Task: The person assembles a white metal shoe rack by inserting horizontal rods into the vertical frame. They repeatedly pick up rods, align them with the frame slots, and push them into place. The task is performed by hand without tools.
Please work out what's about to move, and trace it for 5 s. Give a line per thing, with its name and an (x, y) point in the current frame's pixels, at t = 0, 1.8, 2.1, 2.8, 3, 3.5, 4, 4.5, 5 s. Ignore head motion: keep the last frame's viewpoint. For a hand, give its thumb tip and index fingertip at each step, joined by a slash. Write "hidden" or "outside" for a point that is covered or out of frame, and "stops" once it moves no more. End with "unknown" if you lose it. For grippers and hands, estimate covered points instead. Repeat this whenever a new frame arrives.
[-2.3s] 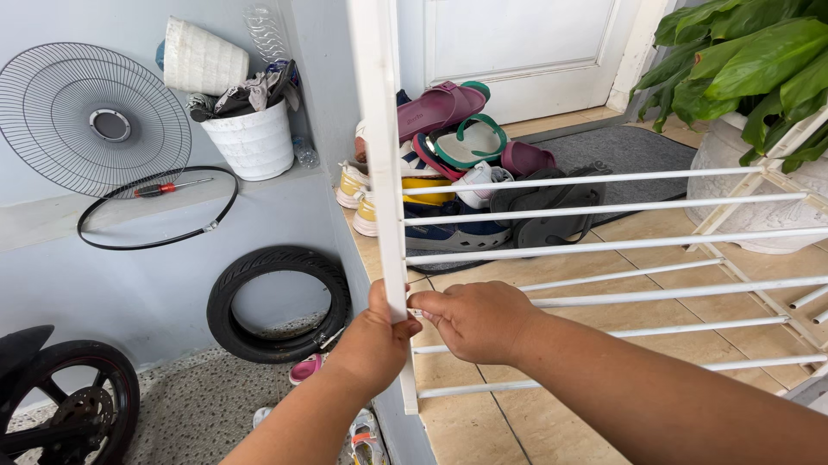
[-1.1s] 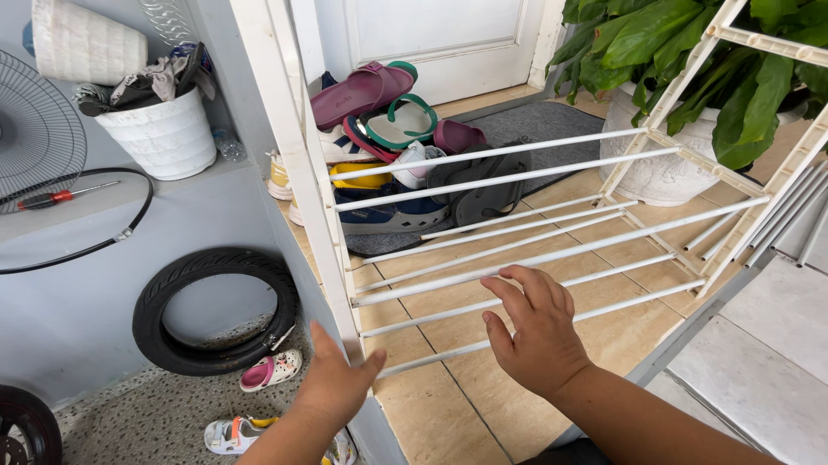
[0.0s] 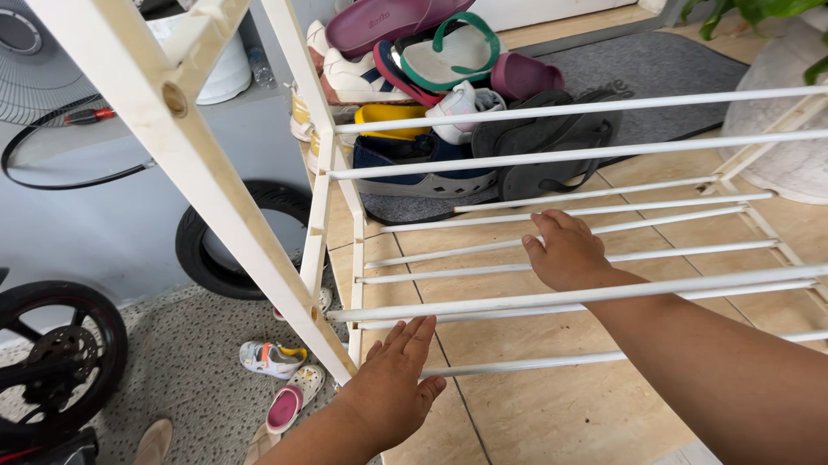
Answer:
white metal rod: (577, 212) (602, 419) outside outside outside outside outside outside outside
left hand: (441, 381)/(425, 319) (350, 438)/(367, 429) unknown
right hand: (527, 238)/(535, 217) (550, 443)/(539, 415) outside outside outside outside outside outside outside/(751, 436)

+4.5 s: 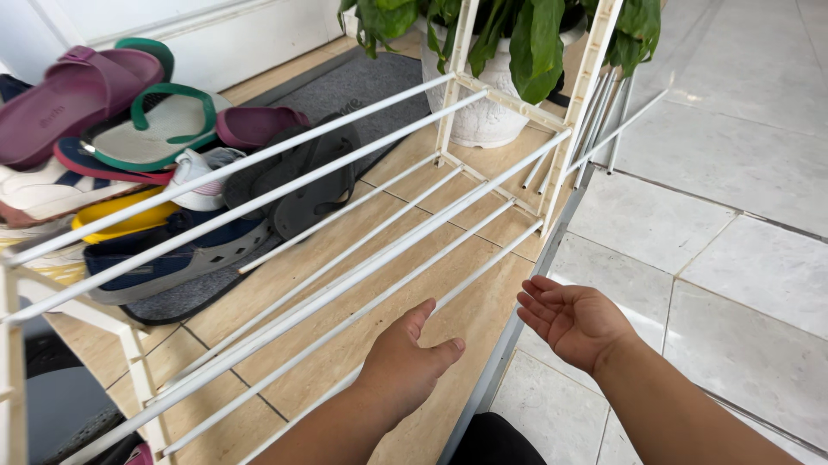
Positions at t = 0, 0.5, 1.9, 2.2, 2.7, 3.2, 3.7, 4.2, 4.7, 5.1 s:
white metal rod: (616, 134) (616, 134) (616, 134) (616, 134) (616, 134) (616, 134) (802, 99) (696, 77) (672, 102) (672, 102)
left hand: (462, 343)/(428, 305) (385, 420)/(347, 363) outside/(422, 381) outside/(417, 383) (519, 379)/(481, 314) (614, 257)/(574, 226) (623, 230)/(584, 206) (610, 221)/(571, 200) (593, 221)/(562, 202) (577, 191)/(574, 168)
right hand: (547, 293)/(534, 284) (493, 350)/(473, 344) (586, 385)/(573, 385) (554, 364)/(542, 367) (604, 287)/(595, 285) (790, 286)/(826, 274) (739, 212)/(745, 204) (653, 145)/(658, 135) (626, 168)/(637, 153) (618, 145)/(605, 152)

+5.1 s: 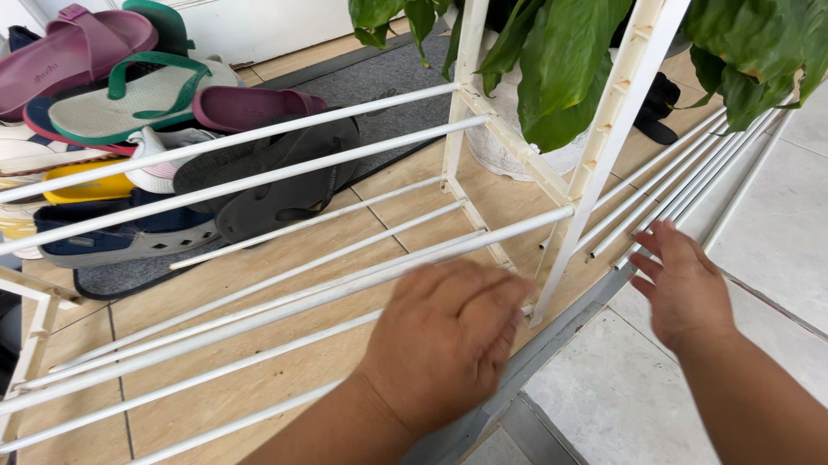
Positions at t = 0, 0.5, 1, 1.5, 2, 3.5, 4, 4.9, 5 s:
white shoe rack frame: (349, 207) (303, 226) (318, 220) (316, 228) (296, 228) (259, 241) (241, 254) (317, 224) (316, 224)
white metal rod: (285, 310) (235, 330) (236, 329) (238, 331) (245, 277) (335, 261) (335, 261) (300, 308) (299, 308)
left hand: (511, 316)/(519, 276) (479, 269)/(486, 214) (511, 250)/(490, 253) (503, 242)/(494, 248) (421, 264)/(444, 213) outside (95, 353)/outside (333, 326)/(336, 283) (318, 325)/(323, 291)
right hand: (668, 229)/(655, 229) (559, 167)/(547, 174) (562, 183)/(553, 181) (553, 182)/(552, 184) (560, 160)/(567, 174) (565, 148)/(571, 163) (577, 149)/(583, 162) (557, 218)/(565, 217) (551, 241)/(568, 227)

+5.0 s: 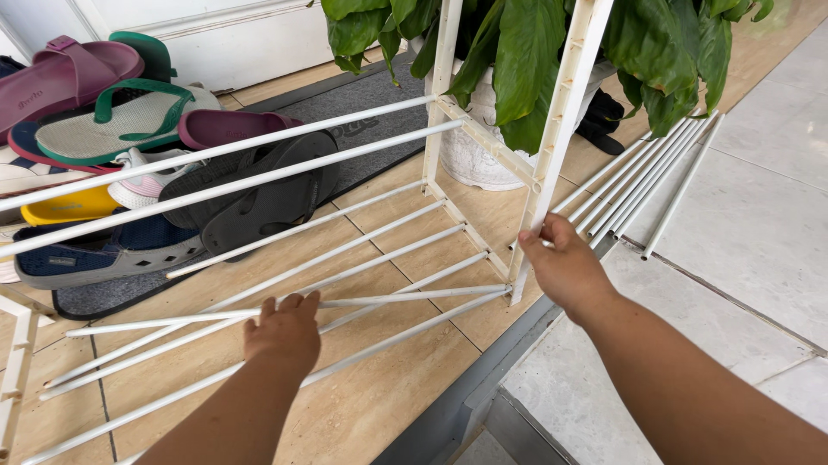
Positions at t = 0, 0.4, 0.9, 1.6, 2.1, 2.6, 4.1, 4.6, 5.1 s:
white shoe rack frame: (317, 213) (344, 192) stops
white metal rod: (291, 310) (299, 294) (444, 299) (713, 257) (594, 239) (614, 172) (556, 162) stops
white metal rod: (233, 186) (233, 186) (233, 186) (233, 186) (233, 186) (233, 186) (168, 155) (165, 246) (325, 210)
left hand: (311, 324)/(314, 293) (288, 302)/(300, 295) (410, 320)/(422, 299) (523, 351)/(523, 346) (535, 355)/(524, 335) (480, 332)/(463, 327) (86, 181)/(114, 159) (109, 250)/(147, 232) (259, 163)/(282, 149)
right hand: (522, 231)/(537, 220) (513, 289)/(540, 263) (664, 245)/(635, 254) (585, 301)/(578, 313) (547, 296)/(550, 290) (580, 212)/(578, 218) (452, 236)/(454, 227) (467, 317)/(454, 307) (574, 384)/(573, 389)

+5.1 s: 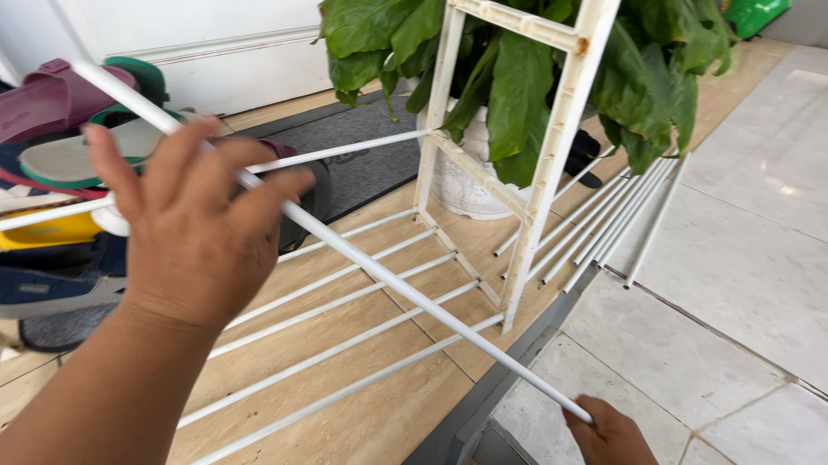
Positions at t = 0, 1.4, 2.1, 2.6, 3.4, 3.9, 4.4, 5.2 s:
white shoe rack frame: (336, 226) (336, 226) (336, 226) (336, 226) (336, 226) (386, 270) (404, 257) (438, 246)
white metal rod: (330, 238) (625, 202) hidden hidden hidden hidden hidden hidden
white metal rod: (343, 394) (343, 394) (343, 394) (255, 429) (308, 409) (309, 410) (319, 406) (433, 349)
left hand: (281, 192)/(305, 179) (426, 453)/(427, 409) (317, 458)/(314, 418) (316, 422)/(314, 394) (442, 360)/(442, 333) (453, 346)/(444, 351) (464, 350)/(458, 340) (491, 323)/(470, 353)
right hand: (571, 414)/(570, 419) (618, 225)/(621, 224) (419, 378)/(421, 353) (490, 340)/(515, 336) (503, 297)/(519, 300) (505, 297)/(523, 301) (503, 293)/(523, 283) (507, 300)/(527, 286)

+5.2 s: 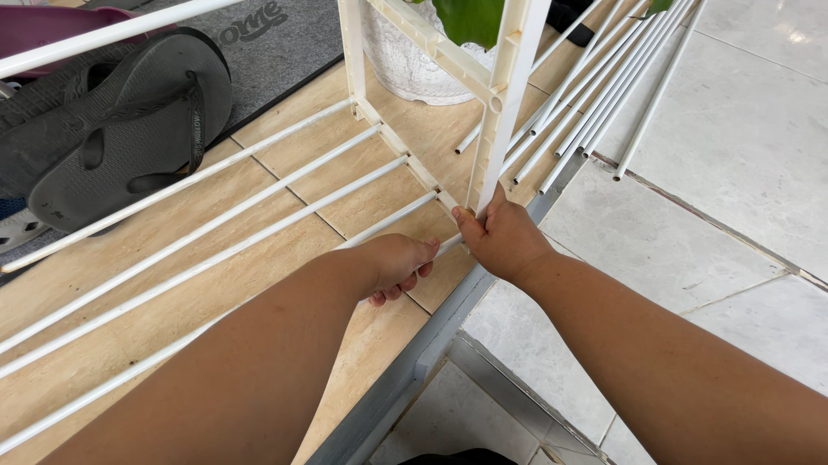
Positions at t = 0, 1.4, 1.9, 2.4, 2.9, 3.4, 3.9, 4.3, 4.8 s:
white shoe rack frame: (304, 168) (93, 269) outside outside outside outside outside outside outside
white metal rod: (375, 278) (251, 366) (251, 366) (251, 366) (132, 434) (198, 376) (215, 387) (269, 343) (265, 366)
left hand: (441, 242)/(418, 279) outside outside outside outside outside outside outside (150, 462)/(159, 431)
right hand: (457, 214)/(483, 192) (220, 434)/(212, 364) (252, 407)/(250, 351) (254, 399)/(253, 342) outside outside outside (134, 446)/(126, 421) (460, 189)/(496, 192)

